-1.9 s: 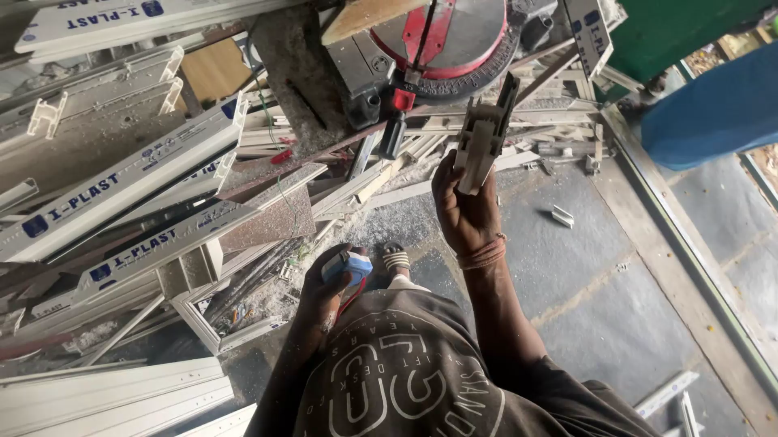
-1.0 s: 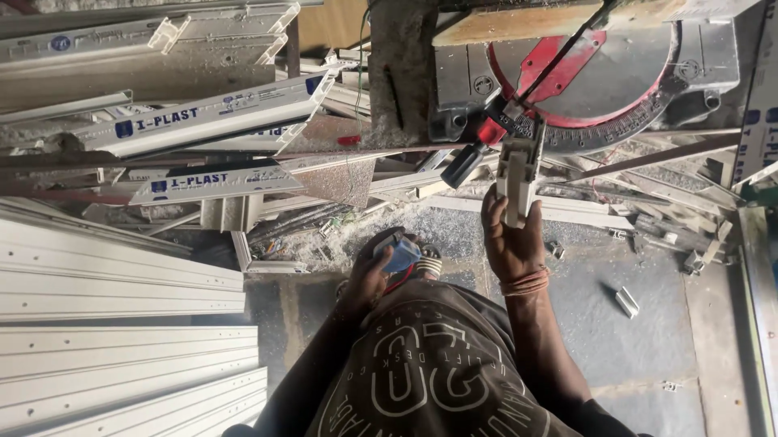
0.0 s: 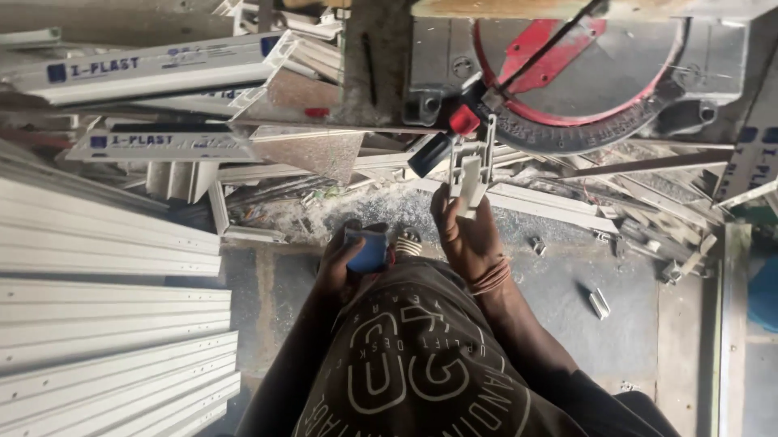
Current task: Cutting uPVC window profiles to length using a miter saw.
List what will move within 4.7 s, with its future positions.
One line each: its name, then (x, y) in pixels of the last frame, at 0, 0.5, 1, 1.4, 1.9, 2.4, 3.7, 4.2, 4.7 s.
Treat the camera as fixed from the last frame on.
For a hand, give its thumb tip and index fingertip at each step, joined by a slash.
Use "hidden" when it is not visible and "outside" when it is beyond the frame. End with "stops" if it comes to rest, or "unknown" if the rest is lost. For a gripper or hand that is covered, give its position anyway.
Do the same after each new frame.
blue tape measure: (366, 249) (389, 235) (400, 242) (422, 233) (407, 234) (385, 234) (370, 208) hidden hidden
white Greentech uPVC profile: (472, 170) (493, 209) (480, 220) (462, 223) (444, 222) (419, 216) (460, 205) (450, 181) (422, 162)
left hand: (362, 242)/(370, 226) (386, 224)/(390, 212) (405, 233)/(415, 224) (439, 248)/(440, 210) (429, 251)/(419, 222) (416, 250)/(402, 221) (373, 179)/(385, 178) (251, 90)/(231, 37) (263, 90)/(263, 32)
right hand: (486, 190)/(446, 185) (484, 206)/(465, 210) (473, 219)/(451, 229) (468, 213)/(442, 219) (460, 209)/(434, 216) (441, 205)/(407, 215) (474, 221)/(465, 183) (446, 202)/(464, 155) (427, 179)/(399, 158)

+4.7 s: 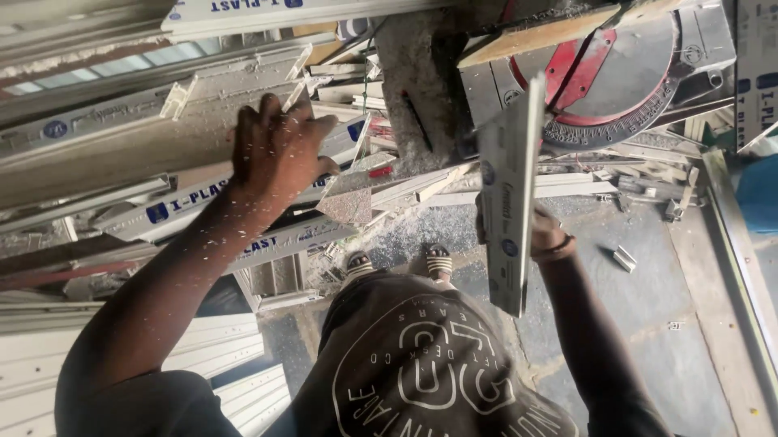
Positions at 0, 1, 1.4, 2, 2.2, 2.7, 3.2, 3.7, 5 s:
blue tape measure: hidden hidden hidden hidden hidden (223, 356) (287, 399) (332, 406) hidden
white Greentech uPVC profile: (511, 200) (428, 232) (420, 231) (464, 270) (457, 269) (433, 242) (446, 196) (469, 170) hidden
left hand: (333, 173)/(325, 119) (345, 170)/(327, 127) (345, 168)/(328, 125) (346, 170)/(329, 121) (311, 181)/(276, 129) (206, 352)/(187, 319) (287, 377)/(277, 368) (328, 382)/(318, 373) (307, 348)/(301, 331)
right hand: (522, 216)/(483, 201) (432, 223)/(411, 199) (416, 223)/(402, 200) (452, 278)/(455, 252) (449, 283)/(453, 256) (433, 233)/(439, 229) (483, 199)/(470, 198) (476, 156)/(470, 159) outside

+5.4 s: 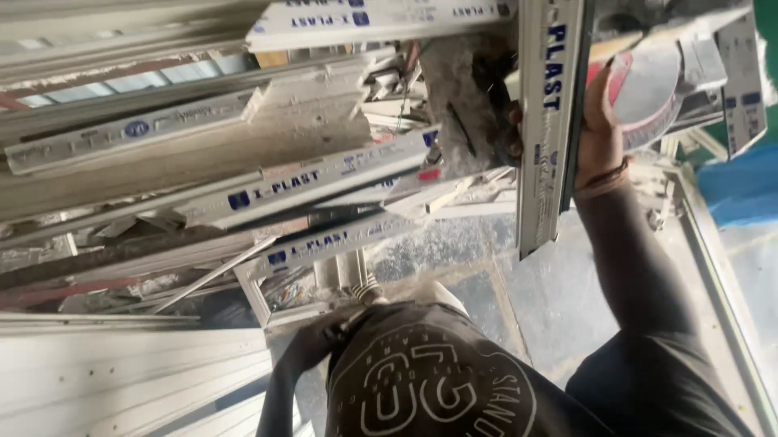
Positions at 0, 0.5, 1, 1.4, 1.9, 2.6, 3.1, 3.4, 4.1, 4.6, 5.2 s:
blue tape measure: hidden (340, 322) (236, 264) hidden hidden hidden (433, 336) (430, 335) (423, 334) (419, 333) (326, 213)
mitred I-PLAST profile with black gasket: (550, 115) (580, 229) (472, 247) (438, 248) (431, 258) (525, 261) (551, 327) (550, 335) (537, 349) (532, 328) (549, 309)
mitred I-PLAST profile with black gasket: (319, 182) (319, 182) (319, 182) (319, 182) (380, 135) (459, 246) (510, 345) (524, 374) (502, 375) (459, 329) (413, 238)
left hand: (349, 337)/(349, 310) (333, 303)/(348, 298) (269, 265)/(258, 256) (348, 144)/(354, 116) (371, 150)/(362, 115) (451, 223)/(423, 207) (480, 311)/(472, 301) (484, 384)/(467, 355) (487, 381)/(475, 333) (447, 307)/(444, 285) (374, 272)/(363, 239)
right hand: (611, 77)/(545, 95) (609, 268)/(547, 228) (470, 245)/(462, 242) (450, 240)/(450, 229) (453, 244)/(446, 241) (555, 252)/(511, 220) (578, 322)/(538, 319) (556, 368)/(530, 359) (542, 380)/(543, 327) (550, 321)/(543, 287) (575, 316)/(547, 274)

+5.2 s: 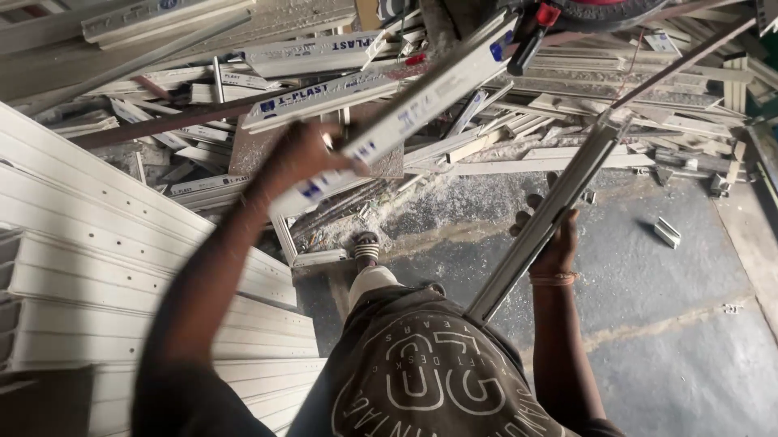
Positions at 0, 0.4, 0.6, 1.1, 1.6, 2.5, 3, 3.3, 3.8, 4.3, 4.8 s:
blue tape measure: (318, 118) (263, 45) (267, 63) (288, 73) hidden hidden hidden (297, 75) (305, 68) (300, 68) (296, 68)
mitred I-PLAST profile with black gasket: (550, 212) (553, 228) (563, 220) (555, 203) (538, 200) (497, 184) (499, 200) (490, 205) (486, 207) (507, 192) (518, 176)
mitred I-PLAST profile with black gasket: (395, 119) (331, 47) (333, 59) (346, 73) (373, 65) (360, 57) (349, 51) (358, 49) (366, 52) (352, 22) (345, 23)
left hand: (363, 171)/(355, 145) (315, 63)/(314, 32) (315, 72)/(316, 41) (331, 78)/(339, 64) (331, 98)/(340, 58) (324, 77)/(310, 36) (318, 71)/(318, 45) (331, 64)/(316, 34) (337, 70)/(310, 41) (326, 49)/(307, 17) (319, 49)/(295, 15)
right hand: (575, 213)/(549, 179) (586, 220)/(567, 193) (598, 221)/(583, 187) (586, 208)/(569, 172) (569, 199)/(557, 165) (499, 184)/(512, 154) (509, 204)/(519, 173) (499, 203)/(503, 172) (498, 202)/(502, 174) (516, 191)/(509, 163) (542, 183)/(511, 143)

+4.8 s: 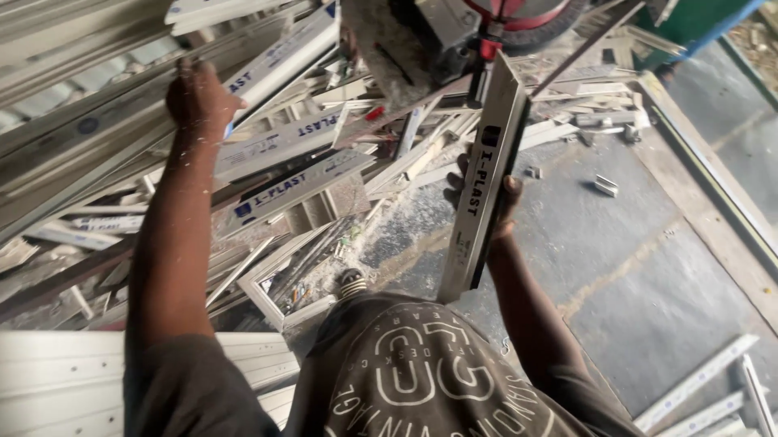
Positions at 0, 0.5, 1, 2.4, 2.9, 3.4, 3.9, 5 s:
blue tape measure: (229, 127) (230, 117) (248, 159) (405, 286) (376, 243) (388, 246) (380, 241) (366, 227)
mitred I-PLAST profile with black gasket: (485, 180) (475, 170) (471, 141) (504, 91) (492, 175) (462, 241) (450, 209) (436, 192)
mitred I-PLAST profile with black gasket: (265, 69) (266, 68) (260, 101) stops
short mitred I-PLAST profile: (292, 191) (292, 191) (292, 191) (292, 191) (292, 191) (312, 230) (308, 229) (299, 222)
left hand: (246, 102)/(210, 76) (253, 81)/(213, 45) (214, 98)/(231, 92) (377, 265)/(376, 254) (336, 208)/(360, 217) (358, 210)/(375, 207) (355, 208)/(361, 204) (341, 189)/(346, 190)
right hand: (510, 181)/(469, 150) (498, 167)/(453, 136) (478, 181)/(470, 144) (516, 125)/(497, 91) (477, 191)/(487, 149) (447, 227)/(450, 202) (426, 196)/(425, 162) (406, 156)/(400, 132)

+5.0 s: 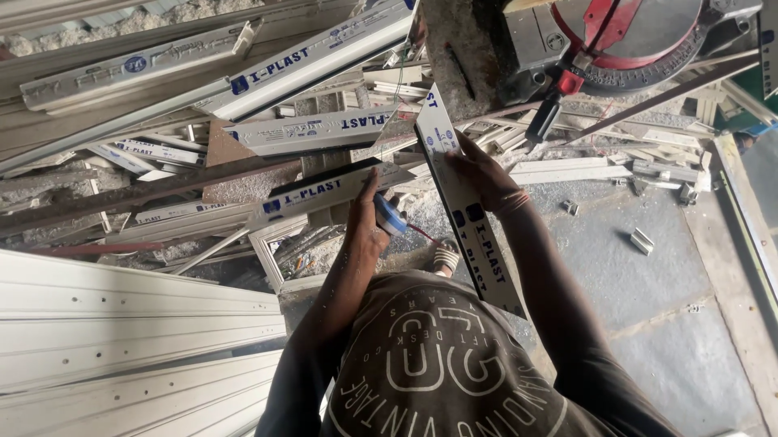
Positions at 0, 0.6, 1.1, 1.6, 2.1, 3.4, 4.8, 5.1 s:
blue tape measure: (389, 216) (378, 206) (379, 206) (429, 255) (503, 243) (486, 200) (544, 163) (564, 141)
mitred I-PLAST profile with black gasket: (468, 200) (477, 194) (496, 190) (552, 168) (690, 151) (656, 146) (652, 43) (648, 40)
short mitred I-PLAST profile: (328, 193) (322, 178) (330, 175) (340, 166) stops
left hand: (376, 173)/(380, 175) (370, 162)/(375, 166) (364, 161)/(372, 167) (415, 204)/(432, 215) (536, 215)/(520, 195) (514, 166)/(495, 151) (538, 119)/(541, 128) (559, 112)/(564, 120)
right hand: (450, 157)/(449, 131) (465, 162)/(462, 132) (486, 162)/(479, 134) (558, 145)/(542, 125) (696, 144)/(665, 143) (733, 136)/(722, 117) (704, 43)/(722, 36) (714, 35)/(704, 46)

